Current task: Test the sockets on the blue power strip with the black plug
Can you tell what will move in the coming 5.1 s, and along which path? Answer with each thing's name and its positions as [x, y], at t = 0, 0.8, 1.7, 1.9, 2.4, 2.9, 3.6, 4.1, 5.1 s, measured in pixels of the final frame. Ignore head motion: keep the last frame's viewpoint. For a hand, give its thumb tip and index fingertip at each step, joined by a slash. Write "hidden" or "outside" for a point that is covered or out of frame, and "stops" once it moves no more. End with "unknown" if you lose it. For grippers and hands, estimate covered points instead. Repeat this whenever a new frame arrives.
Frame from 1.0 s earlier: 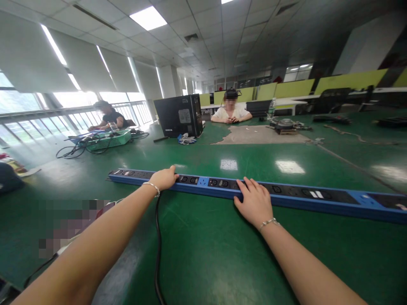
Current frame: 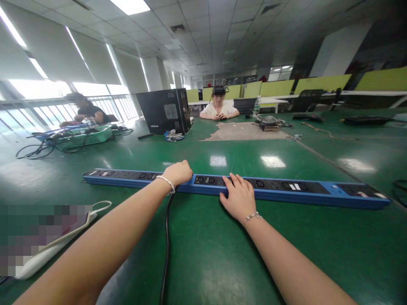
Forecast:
black plug with cord: [185, 176] [186, 178] [186, 180] [186, 182] [197, 156] [221, 179] [220, 179] [220, 179] [223, 186]
left hand: [189, 170]/[185, 171] [191, 175]/[188, 173] [190, 175]/[190, 175] [191, 176]/[190, 176] [197, 155]/[192, 159] [223, 177]/[219, 186] unknown
right hand: [223, 192]/[224, 178] [223, 192]/[224, 178] [239, 194]/[242, 177] [242, 194]/[245, 178] [241, 194]/[244, 178] [241, 194]/[244, 178] [241, 194]/[244, 178] [241, 194]/[244, 178] [224, 191]/[222, 178]

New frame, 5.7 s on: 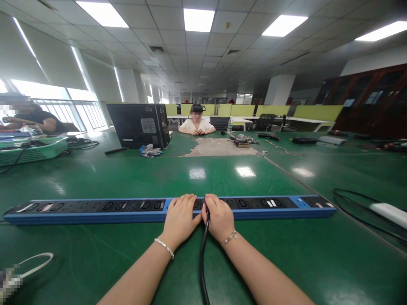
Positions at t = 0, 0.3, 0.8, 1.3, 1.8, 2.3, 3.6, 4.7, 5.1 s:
black plug with cord: [207, 207] [206, 204] [207, 203] [244, 194] [258, 194] [257, 199] [301, 198] [294, 198] [295, 200]
right hand: [206, 205]/[203, 203] [206, 205]/[204, 200] [206, 203]/[204, 197] [240, 194]/[239, 191] [256, 194]/[252, 193] [255, 200]/[251, 195] [301, 194]/[296, 191] [287, 197]/[283, 193] [288, 198]/[284, 193]

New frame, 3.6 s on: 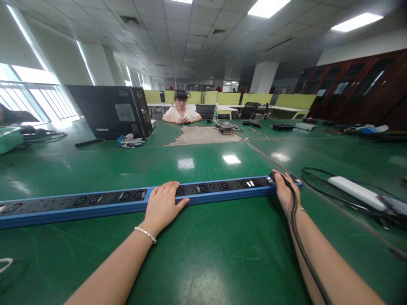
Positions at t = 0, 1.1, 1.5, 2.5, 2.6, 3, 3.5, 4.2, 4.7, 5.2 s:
right hand: [276, 173]/[272, 171] [264, 177]/[261, 174] [265, 178]/[262, 174] [278, 175]/[278, 174] [279, 175]/[278, 175] [278, 175]/[279, 177] [275, 178]/[275, 177] [270, 175]/[269, 176] [266, 178]/[266, 177] [273, 175]/[272, 174]

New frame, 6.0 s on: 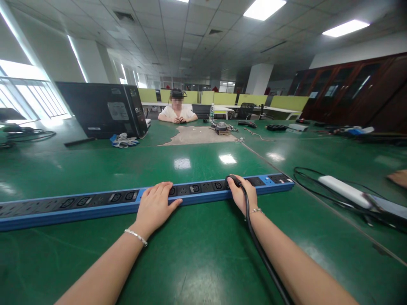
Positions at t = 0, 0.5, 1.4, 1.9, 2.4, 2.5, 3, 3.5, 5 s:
black plug with cord: [232, 180] [232, 184] [232, 185] [218, 185] [189, 184] [187, 184] [184, 186] [185, 191] [183, 191]
left hand: [179, 199]/[172, 185] [179, 199]/[173, 185] [179, 198]/[173, 185] [180, 199]/[174, 185] [180, 199]/[174, 185] [180, 199]/[174, 186] [178, 198]/[174, 186] [179, 197]/[173, 185] [190, 186]/[188, 182]
right hand: [230, 179]/[229, 178] [228, 184]/[230, 179] [228, 185]/[230, 180] [218, 184]/[218, 176] [188, 185]/[189, 179] [185, 184]/[188, 178] [181, 184]/[184, 177] [183, 194]/[182, 182] [190, 200]/[191, 184]

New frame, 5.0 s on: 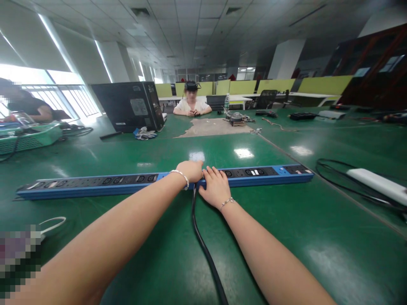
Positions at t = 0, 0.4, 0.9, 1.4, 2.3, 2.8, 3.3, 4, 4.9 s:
black plug with cord: [195, 176] [194, 175] [184, 148] [153, 175] [157, 176] [158, 180] [146, 149] [117, 173] [123, 178]
left hand: [201, 172]/[200, 169] [199, 171]/[196, 168] [186, 147]/[181, 146] [157, 171]/[154, 172] [164, 173]/[162, 172] [163, 173]/[164, 171] [148, 146]/[141, 147] [123, 169]/[117, 172] [128, 172]/[123, 173]

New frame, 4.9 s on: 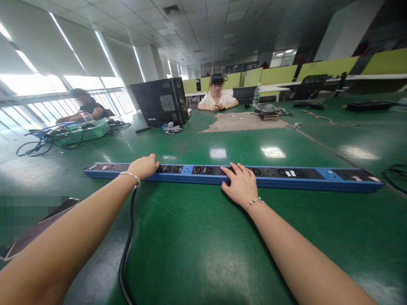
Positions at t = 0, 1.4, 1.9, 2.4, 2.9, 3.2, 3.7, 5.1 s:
black plug with cord: [153, 167] [151, 172] [159, 155] [182, 165] [182, 170] [182, 171] [182, 168] [218, 169]
left hand: [158, 163]/[153, 163] [159, 165]/[156, 165] [162, 151]/[157, 153] [186, 161]/[182, 161] [188, 165]/[185, 164] [189, 164]/[185, 164] [188, 163]/[183, 163] [224, 164]/[218, 160]

